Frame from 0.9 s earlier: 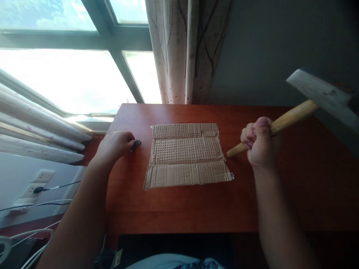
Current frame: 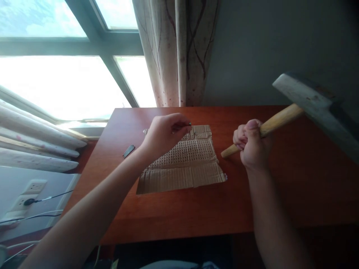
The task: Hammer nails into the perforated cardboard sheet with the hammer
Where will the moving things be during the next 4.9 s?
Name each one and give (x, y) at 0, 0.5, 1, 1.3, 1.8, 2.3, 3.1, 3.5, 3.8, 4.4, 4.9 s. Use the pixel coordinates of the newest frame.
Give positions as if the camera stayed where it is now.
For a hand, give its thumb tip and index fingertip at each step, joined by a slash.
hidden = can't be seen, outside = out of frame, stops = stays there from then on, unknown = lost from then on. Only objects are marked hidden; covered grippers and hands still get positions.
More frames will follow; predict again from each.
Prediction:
wooden-handled hammer: (282, 118) (294, 120) (295, 120) (295, 120) (297, 120) (290, 120) (220, 116) (221, 116) (216, 123) stops
small steel nail: (189, 126) (191, 128) (191, 128) (192, 129) (192, 128) (192, 129) (193, 130) (193, 131) (193, 131) (193, 134) (193, 134)
left hand: (190, 130)/(189, 129) (191, 129)/(190, 129) (190, 128)/(190, 129) (190, 128)/(190, 129) (190, 129)/(191, 129) (191, 131)/(192, 131) (192, 130)/(194, 129) (191, 131)/(194, 130) (190, 131)/(193, 131) (189, 150)/(193, 140) (189, 149)/(193, 140)
right hand: (251, 120)/(252, 140) (259, 119)/(259, 139) (259, 119)/(259, 139) (258, 120)/(260, 140) (260, 120)/(260, 139) (256, 119)/(256, 139) (223, 126)/(243, 134) (222, 126)/(242, 135) (218, 131)/(234, 140) (219, 131)/(236, 140) (217, 131)/(233, 139)

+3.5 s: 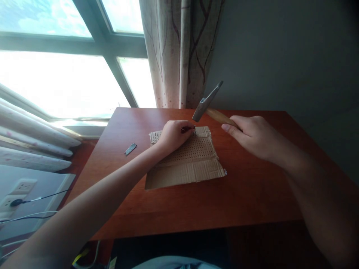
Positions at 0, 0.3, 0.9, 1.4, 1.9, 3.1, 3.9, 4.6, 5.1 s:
wooden-handled hammer: (220, 117) (216, 123) (216, 124) (215, 123) (212, 128) (271, 126) (276, 130) (279, 134) (281, 135)
left hand: (192, 131)/(195, 131) (191, 131)/(193, 131) (190, 148)/(194, 139) (190, 148)/(194, 139) (190, 147)/(194, 139) (190, 147)/(195, 138) (132, 146)/(130, 147) stops
right hand: (222, 127)/(239, 135) (217, 131)/(232, 139) (219, 131)/(234, 140) (216, 131)/(231, 138) (214, 135)/(227, 141) (248, 125)/(248, 143) (251, 126)/(251, 145) (252, 128)/(251, 148) (252, 129)/(252, 148)

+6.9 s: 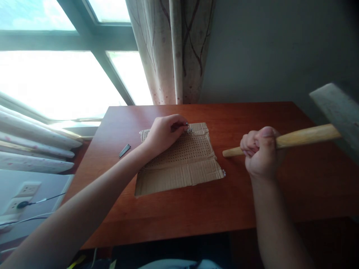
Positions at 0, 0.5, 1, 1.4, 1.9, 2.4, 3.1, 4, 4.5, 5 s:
wooden-handled hammer: (306, 136) (306, 136) (298, 134) (265, 118) (215, 117) (212, 117) (211, 120) (211, 113) (215, 106) (209, 115)
left hand: (186, 129)/(186, 128) (185, 129)/(187, 128) (185, 128)/(187, 127) (185, 129)/(187, 129) (186, 128)/(188, 129) (185, 128)/(188, 128) (184, 137)/(187, 131) unknown
right hand: (264, 127)/(262, 149) (267, 126)/(262, 149) (258, 126)/(258, 149) (241, 120)/(246, 140) (212, 126)/(235, 135) (210, 127)/(232, 136) (211, 129)/(231, 138) (211, 123)/(229, 131) (214, 116)/(233, 124) (210, 124)/(230, 130)

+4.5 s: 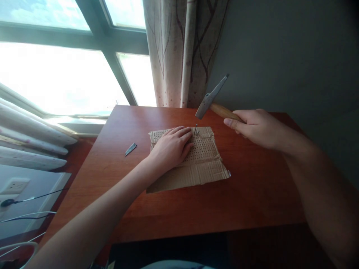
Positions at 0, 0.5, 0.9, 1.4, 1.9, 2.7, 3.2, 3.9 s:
wooden-handled hammer: (224, 112) (218, 120) (219, 117) (219, 120) (212, 127) (245, 113) (268, 121) (267, 119)
left hand: (193, 144)/(195, 134) (194, 144)/(195, 133) (193, 144)/(195, 134) (193, 144)/(195, 134) (193, 144)/(195, 134) (193, 144)/(194, 134) (164, 128)/(163, 118) (134, 146)/(131, 148)
right hand: (222, 121)/(239, 129) (218, 128)/(236, 134) (219, 125)/(237, 133) (217, 129)/(234, 136) (214, 135)/(227, 142) (232, 118)/(240, 132) (248, 120)/(245, 132) (247, 119)/(248, 136)

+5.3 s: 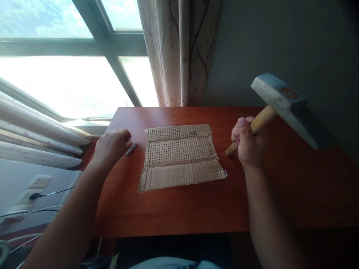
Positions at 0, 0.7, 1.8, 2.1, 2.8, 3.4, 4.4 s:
wooden-handled hammer: (263, 118) (270, 120) (269, 121) (268, 121) (235, 119) (211, 116) (210, 122)
small steel nail: (130, 137) (189, 124) (189, 128) (189, 128) (188, 129) (189, 129) (189, 133)
left hand: (131, 140)/(130, 139) (190, 127)/(189, 126) (188, 128)/(188, 129) (187, 128)/(189, 129) (187, 130)/(190, 130) (186, 130)/(190, 131) (185, 146)/(189, 134)
right hand: (241, 119)/(243, 136) (246, 119)/(247, 138) (244, 119)/(247, 138) (244, 120)/(246, 138) (227, 124)/(232, 134) (211, 123)/(229, 134) (210, 128)/(227, 139)

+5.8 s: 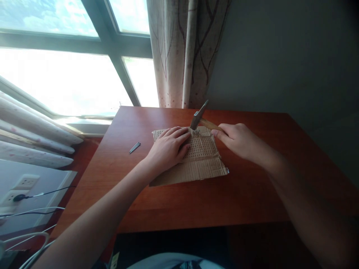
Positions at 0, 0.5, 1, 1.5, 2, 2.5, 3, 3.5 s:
wooden-handled hammer: (211, 126) (245, 109) (270, 121) (272, 124) (274, 122) (267, 121) (270, 120) (272, 122)
small steel nail: hidden hidden hidden hidden hidden hidden (134, 140) (186, 125)
left hand: (189, 145)/(193, 135) (189, 145)/(193, 134) (187, 144)/(191, 132) (131, 142)/(128, 135) (137, 145)/(134, 147) (137, 144)/(133, 149) (136, 141)/(133, 140) (187, 128)/(186, 128)
right hand: (212, 132)/(224, 141) (231, 117)/(238, 127) (247, 117)/(246, 135) (250, 121)/(248, 139) (249, 119)/(250, 137) (246, 118)/(244, 136) (253, 120)/(248, 139) (254, 121)/(250, 141)

